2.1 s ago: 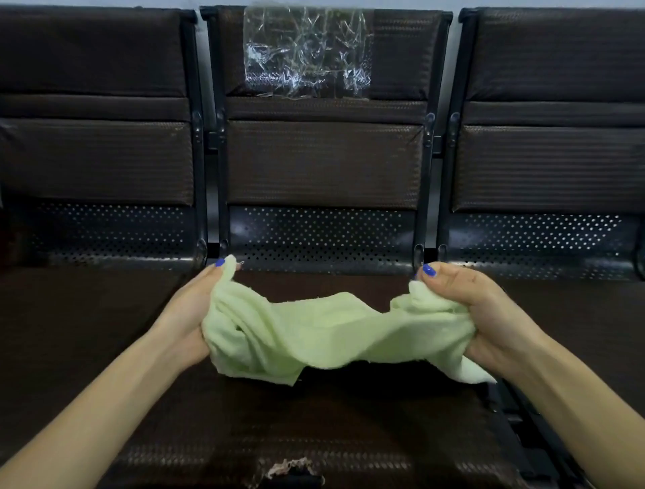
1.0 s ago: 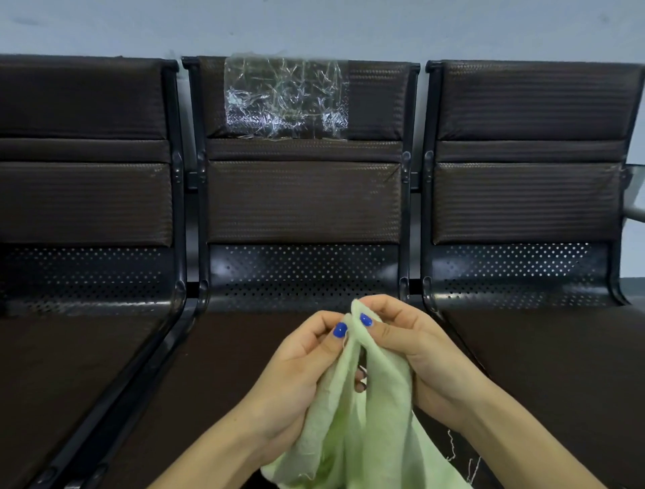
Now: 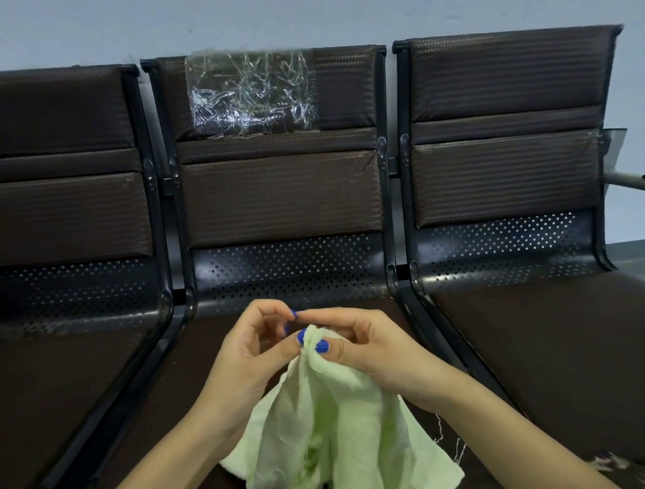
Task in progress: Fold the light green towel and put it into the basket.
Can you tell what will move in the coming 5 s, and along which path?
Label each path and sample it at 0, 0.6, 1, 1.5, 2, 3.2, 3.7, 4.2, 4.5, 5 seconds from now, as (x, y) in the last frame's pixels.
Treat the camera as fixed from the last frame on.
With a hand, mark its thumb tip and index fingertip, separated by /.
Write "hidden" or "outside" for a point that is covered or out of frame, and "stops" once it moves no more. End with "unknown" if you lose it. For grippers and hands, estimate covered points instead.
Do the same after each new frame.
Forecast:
light green towel: (338, 418) (318, 435) (309, 450) (319, 471) (289, 453) (286, 385) (286, 379) (338, 485) (329, 471) (328, 446)
left hand: (310, 346)/(300, 325) (290, 343)/(292, 336) (283, 389)/(278, 367) (292, 417)/(295, 411) (227, 356)/(230, 351) (124, 313)/(107, 313) (118, 315)/(113, 310) (167, 370)/(176, 362) (188, 385)/(192, 386) (217, 347)/(220, 336)
right hand: (312, 345)/(291, 319) (277, 343)/(286, 348) (286, 409)/(287, 398) (268, 454)/(286, 451) (271, 421)/(290, 424) (393, 315)/(415, 333) (429, 306)/(438, 302) (479, 287)/(465, 269) (432, 361)/(431, 366) (399, 328)/(398, 321)

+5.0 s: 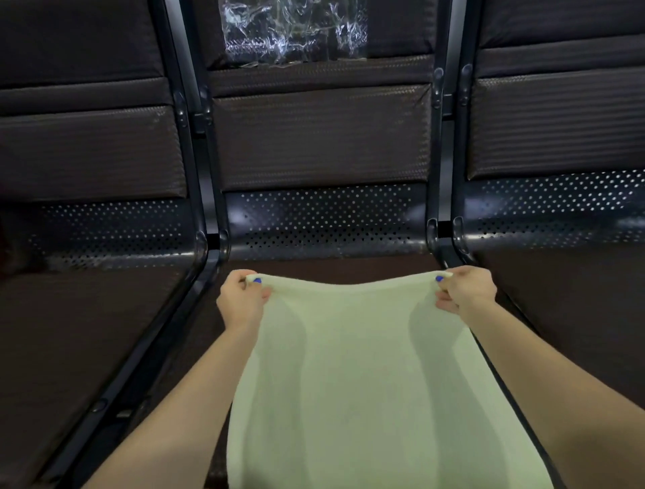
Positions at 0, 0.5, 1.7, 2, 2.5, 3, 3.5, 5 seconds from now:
light green towel: (363, 388) (359, 364) (369, 374) (368, 377) (384, 374) (384, 369) (380, 374) (370, 370)
left hand: (256, 288)/(259, 278) (268, 285)/(266, 281) (242, 380)/(237, 370) (279, 396)/(262, 431) (308, 392)/(305, 382) (327, 377)/(307, 339) (268, 376)/(262, 379) (233, 397)/(222, 390)
right hand: (442, 284)/(441, 277) (429, 268)/(425, 270) (469, 373)/(468, 338) (473, 407)/(496, 374) (470, 410)/(484, 385) (465, 405)/(483, 382) stops

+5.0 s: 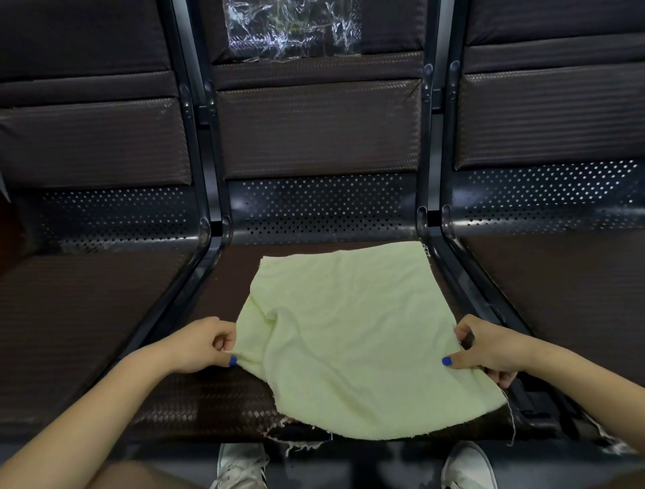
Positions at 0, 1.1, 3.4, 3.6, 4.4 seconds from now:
light green towel: (358, 335) (354, 340) (353, 349) (351, 363) (344, 323)
left hand: (235, 358)/(225, 350) (258, 391)/(259, 367) (159, 396)/(141, 419) (171, 378)/(167, 392) (248, 276)/(252, 284)
right hand: (441, 364)/(456, 345) (442, 364)/(478, 363) (543, 385)/(524, 386) (525, 359)/(495, 356) (415, 262)/(425, 271)

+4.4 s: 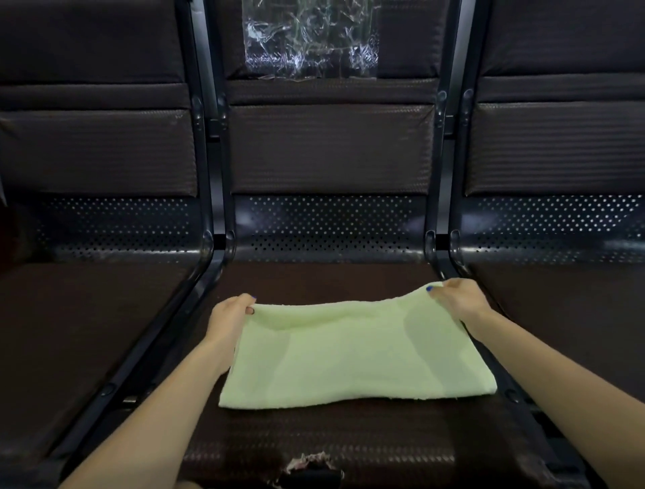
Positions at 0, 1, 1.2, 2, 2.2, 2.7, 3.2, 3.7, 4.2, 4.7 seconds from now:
light green towel: (353, 353) (344, 348) (344, 352) (356, 351) (360, 349) (354, 350) (299, 355) (296, 342) (292, 351) (295, 352)
left hand: (254, 298)/(257, 307) (239, 318)/(249, 302) (248, 314)/(247, 295) (377, 364)/(360, 330) (381, 361)/(365, 324) (351, 316)/(337, 296) (247, 315)/(258, 319) (255, 322)/(263, 309) (252, 339)/(237, 350) (258, 326)/(229, 349)
right hand: (428, 290)/(438, 300) (433, 289)/(442, 292) (426, 299)/(441, 280) (422, 353)/(435, 318) (431, 355)/(458, 328) (434, 322)/(435, 327) (290, 317)/(291, 307) (235, 381)/(238, 364) (322, 389)/(327, 381) (340, 331)/(345, 339)

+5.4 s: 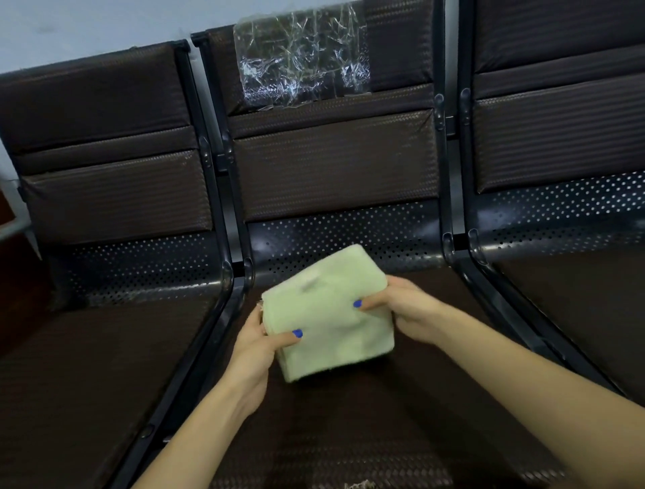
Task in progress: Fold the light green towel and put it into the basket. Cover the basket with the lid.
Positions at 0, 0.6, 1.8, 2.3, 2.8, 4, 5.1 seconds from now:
light green towel: (328, 315) (391, 424) (384, 396) (376, 402) (474, 346) outside outside
left hand: (300, 339)/(287, 301) outside/(348, 387) (337, 370)/(331, 377) (379, 348)/(354, 342) (497, 327)/(467, 301) outside outside
right hand: (358, 311)/(349, 289) (449, 456)/(435, 443) (417, 367)/(423, 376) (396, 350)/(404, 357) (448, 250)/(460, 214) outside outside

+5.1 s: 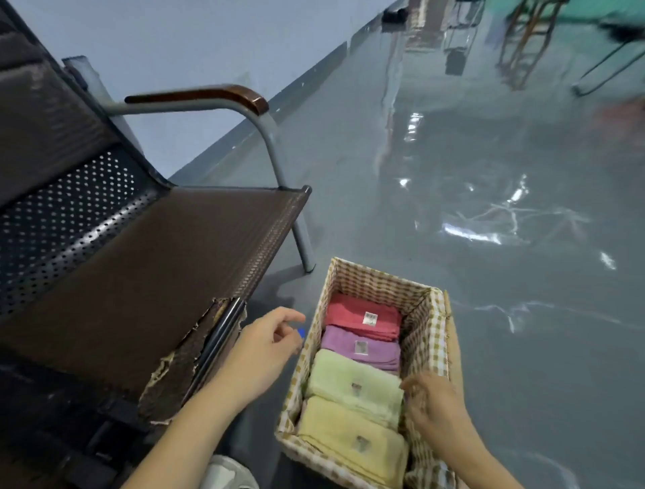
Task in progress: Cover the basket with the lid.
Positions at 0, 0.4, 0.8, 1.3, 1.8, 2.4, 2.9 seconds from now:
woven basket lid: (455, 358) (465, 419) (462, 421) (503, 449) (454, 354) (366, 387) (376, 378)
left hand: (297, 333)/(307, 322) (265, 387)/(283, 384) (174, 461)/(189, 454) (129, 482)/(142, 471) outside/(141, 482) (135, 483)/(147, 475) outside/(176, 474)
right hand: (407, 398)/(398, 385) outside outside outside (445, 473)/(456, 421) (370, 477)/(362, 432) outside/(355, 434)

